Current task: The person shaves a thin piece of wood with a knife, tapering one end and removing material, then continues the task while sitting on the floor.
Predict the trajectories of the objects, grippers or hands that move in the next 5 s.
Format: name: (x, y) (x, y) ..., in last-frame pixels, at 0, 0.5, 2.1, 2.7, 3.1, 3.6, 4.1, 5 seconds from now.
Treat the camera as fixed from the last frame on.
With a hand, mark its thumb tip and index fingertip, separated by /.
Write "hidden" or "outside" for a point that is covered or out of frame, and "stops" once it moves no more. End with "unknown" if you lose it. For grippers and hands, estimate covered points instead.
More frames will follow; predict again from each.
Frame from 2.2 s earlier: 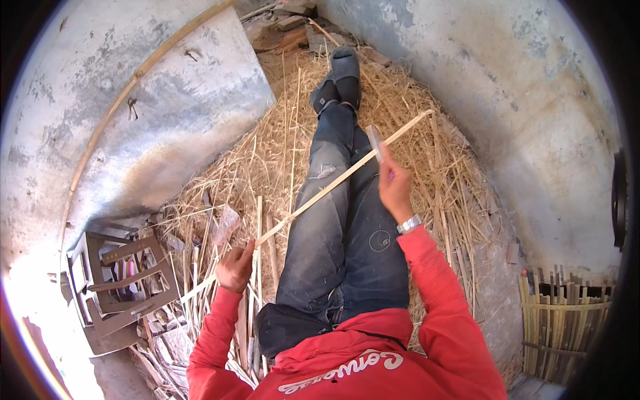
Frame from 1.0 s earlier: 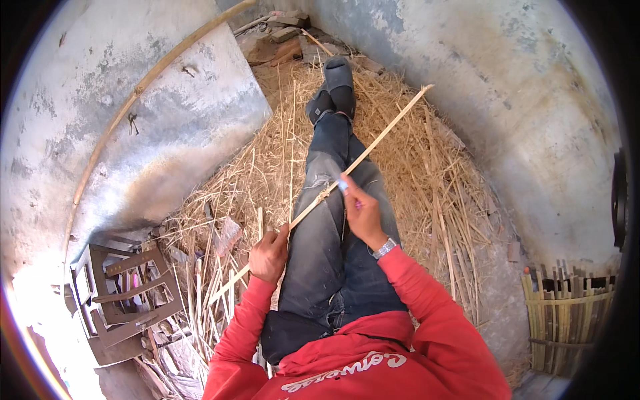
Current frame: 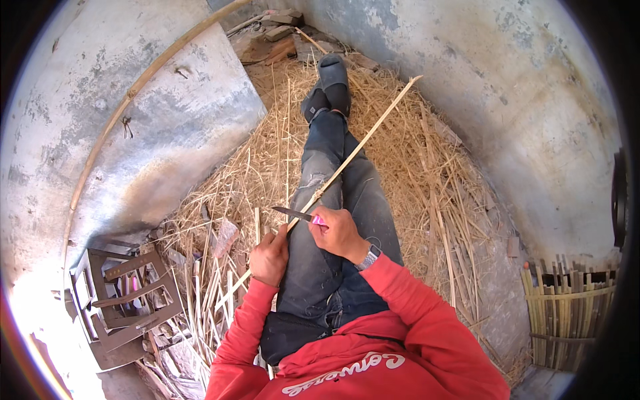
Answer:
left hand: (282, 239)/(285, 226) (277, 251)/(273, 256) (248, 303)/(245, 319) (281, 263)/(283, 268) (299, 226)/(298, 233) (275, 260)/(274, 265) (252, 298)/(253, 304) (268, 282)/(270, 290)
right hand: (313, 218)/(318, 215) (332, 214)/(341, 216) (332, 199)/(347, 206) (331, 200)/(346, 212) (332, 185)/(343, 199) (330, 185)/(339, 194) (382, 145)/(382, 159) (331, 192)/(342, 203)

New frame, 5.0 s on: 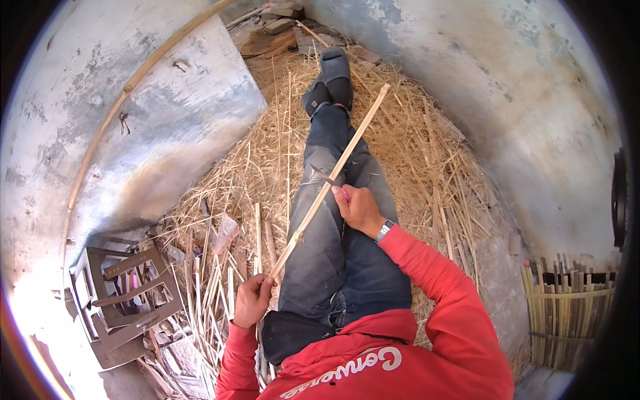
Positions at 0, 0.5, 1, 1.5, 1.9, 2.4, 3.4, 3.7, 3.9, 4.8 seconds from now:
left hand: (270, 279)/(273, 288) (258, 294)/(260, 303) (261, 286)/(259, 288) (296, 254)/(293, 252) (318, 200)/(323, 211) (295, 230)/(300, 241) (269, 282)/(277, 293) (270, 280)/(279, 291) (272, 276)/(280, 286) (268, 286)/(271, 287)
right hand: (336, 188)/(347, 199) (371, 142)/(373, 154) (348, 163)/(356, 179) (341, 184)/(353, 201) (325, 198)/(336, 209) (320, 196)/(335, 203) (379, 138)/(390, 148) (383, 136)/(391, 142) (376, 132)/(380, 143) (426, 100)/(405, 102)

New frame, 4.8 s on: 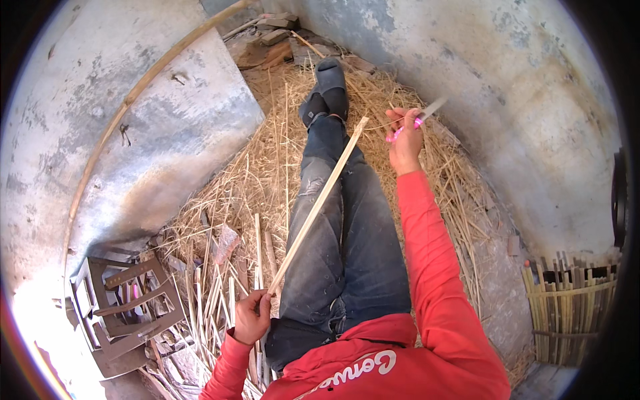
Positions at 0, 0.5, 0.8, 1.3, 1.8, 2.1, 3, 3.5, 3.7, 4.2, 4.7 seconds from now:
left hand: (267, 296)/(270, 297) (239, 312)/(243, 316) (266, 280)/(273, 285) (292, 264)/(292, 261) (293, 265)/(289, 260) (271, 279)/(269, 267) (277, 270)/(274, 260) (289, 258)/(286, 249) (291, 254)/(288, 246) (300, 243)/(296, 236) (302, 244)/(298, 234)
right hand: (415, 108)/(395, 111) (475, 109)/(469, 116) (451, 126)/(459, 126) (428, 135)/(434, 127) (367, 159)/(367, 159) (364, 146)/(364, 153) (369, 163)/(372, 174) (344, 190)/(347, 197) (353, 175)/(357, 184) (342, 193)/(345, 202) (336, 202)/(335, 217)

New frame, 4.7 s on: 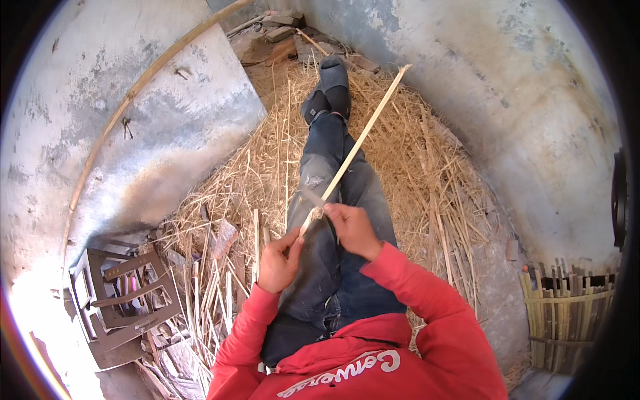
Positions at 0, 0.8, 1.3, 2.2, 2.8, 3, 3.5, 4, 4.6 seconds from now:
left hand: (301, 240)/(297, 229) (302, 246)/(302, 239) (275, 245)/(289, 245) (276, 258)/(284, 258) (280, 256)/(288, 256) (289, 248)/(296, 250) (286, 247)/(292, 244) (282, 268)/(293, 268) (260, 275)/(261, 269)
right hand: (336, 199)/(335, 214) (325, 233)/(326, 230) (366, 162)/(369, 165) (372, 161)/(374, 169) (351, 187)/(353, 193) (334, 207)/(340, 214) (352, 184)/(351, 193) (345, 189)/(344, 181) (445, 162)/(452, 154)

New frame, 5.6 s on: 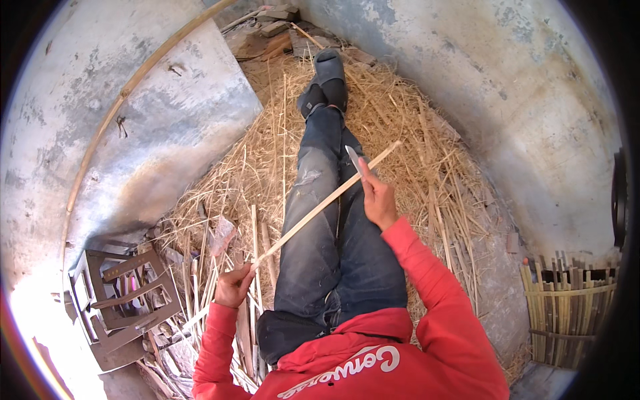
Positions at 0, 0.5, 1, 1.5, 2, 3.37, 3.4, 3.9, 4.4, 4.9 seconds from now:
left hand: (252, 274)/(248, 266) (256, 274)/(251, 266) (259, 274)/(255, 265) (264, 274)/(259, 266) (263, 277)/(256, 260) (274, 284)/(276, 291) (272, 287)/(274, 293) (273, 279)/(276, 281) (255, 307)/(258, 311) (252, 304)/(255, 308)
right hand: (370, 173)/(368, 156) (361, 177)/(359, 158) (346, 188)/(344, 167) (327, 195)/(342, 165) (369, 148)/(383, 127) (328, 196)/(338, 206) (331, 192)/(339, 202) (327, 204)/(338, 215) (362, 148)/(362, 167) (332, 189)/(341, 203)

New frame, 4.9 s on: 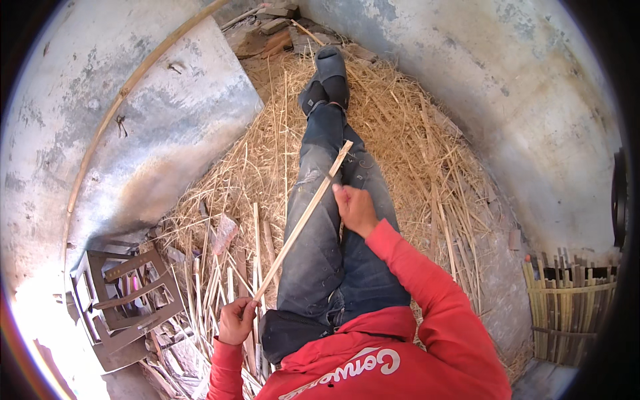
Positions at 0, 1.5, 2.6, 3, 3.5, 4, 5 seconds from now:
left hand: (254, 303)/(258, 308) (242, 316)/(247, 327) (261, 294)/(265, 306) (243, 315)/(248, 325) (246, 302)/(249, 311) (247, 304)/(249, 312) (254, 289)/(259, 298)
right hand: (334, 187)/(342, 201) (321, 195)/(334, 211) (330, 189)/(341, 206) (350, 168)/(350, 184) (355, 159)/(356, 165) (412, 137)/(423, 132) (345, 175)/(350, 185)

